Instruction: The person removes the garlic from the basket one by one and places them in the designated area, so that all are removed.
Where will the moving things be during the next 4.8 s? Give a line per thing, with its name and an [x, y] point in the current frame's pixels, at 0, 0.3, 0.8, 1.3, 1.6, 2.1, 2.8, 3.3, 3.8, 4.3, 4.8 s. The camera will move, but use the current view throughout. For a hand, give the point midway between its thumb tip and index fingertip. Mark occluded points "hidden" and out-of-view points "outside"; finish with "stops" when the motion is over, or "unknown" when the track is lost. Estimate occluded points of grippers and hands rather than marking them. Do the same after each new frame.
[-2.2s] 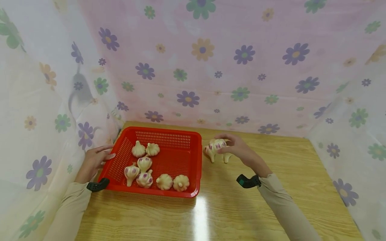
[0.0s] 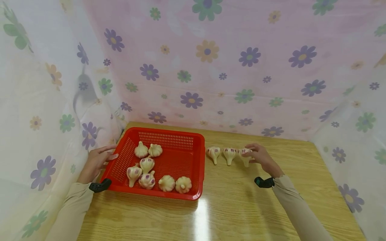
right hand: [248, 150] [248, 151] [247, 152] [246, 152] [246, 152] [246, 152] [247, 150] [239, 145] [228, 146] [218, 149] [208, 154]

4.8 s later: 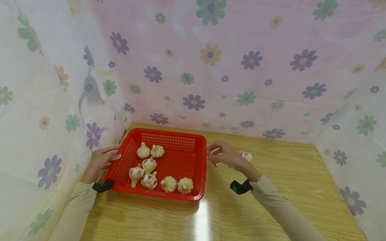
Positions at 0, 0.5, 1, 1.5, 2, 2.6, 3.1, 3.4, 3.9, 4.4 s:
right hand: [210, 155] [201, 159] [193, 163] [185, 173] [183, 182] [184, 188] [183, 189] [182, 187] [183, 183] [183, 179]

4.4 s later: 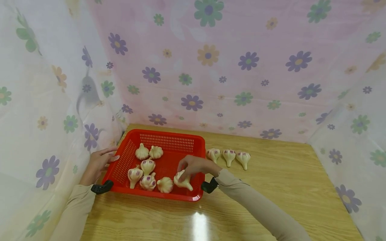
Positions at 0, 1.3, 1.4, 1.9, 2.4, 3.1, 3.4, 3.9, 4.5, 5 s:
white garlic bulb with purple marks: [182, 180] [198, 168] [200, 167] [208, 164] [215, 161] [228, 159] [235, 158] [244, 158] [251, 157] [255, 157]
right hand: [182, 179] [199, 166] [201, 165] [209, 162] [216, 158] [229, 156] [236, 155] [247, 154] [254, 152] [259, 152]

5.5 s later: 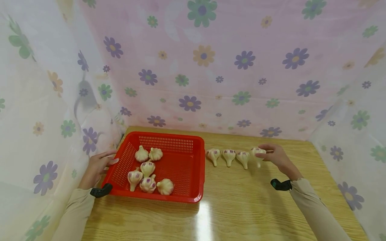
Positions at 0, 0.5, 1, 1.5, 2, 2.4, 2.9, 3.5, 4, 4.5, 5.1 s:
right hand: [261, 151] [263, 152] [261, 155] [263, 156] [263, 156] [263, 153] [255, 148] [233, 152] [217, 155] [201, 158] [187, 165]

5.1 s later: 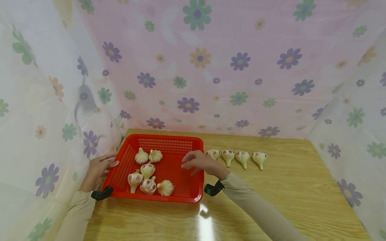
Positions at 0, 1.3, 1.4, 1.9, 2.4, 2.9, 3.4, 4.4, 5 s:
white garlic bulb with purple marks: [165, 187] [165, 187] [165, 187] [165, 187] [164, 189] [164, 190] [165, 188] [181, 175] [191, 169]
right hand: [186, 165] [168, 179] [166, 179] [165, 183] [165, 187] [163, 187] [163, 184] [180, 171] [191, 164]

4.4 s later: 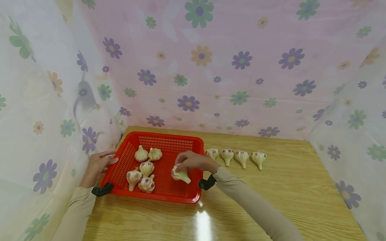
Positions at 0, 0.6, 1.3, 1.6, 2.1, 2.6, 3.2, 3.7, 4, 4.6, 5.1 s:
white garlic bulb with purple marks: [180, 173] [190, 168] [200, 165] [203, 166] [211, 163] [214, 162] [222, 161] [227, 162] [230, 161] [239, 160] [249, 157]
right hand: [179, 170] [190, 163] [201, 162] [204, 161] [213, 158] [215, 157] [223, 156] [229, 156] [231, 156] [241, 154] [251, 151]

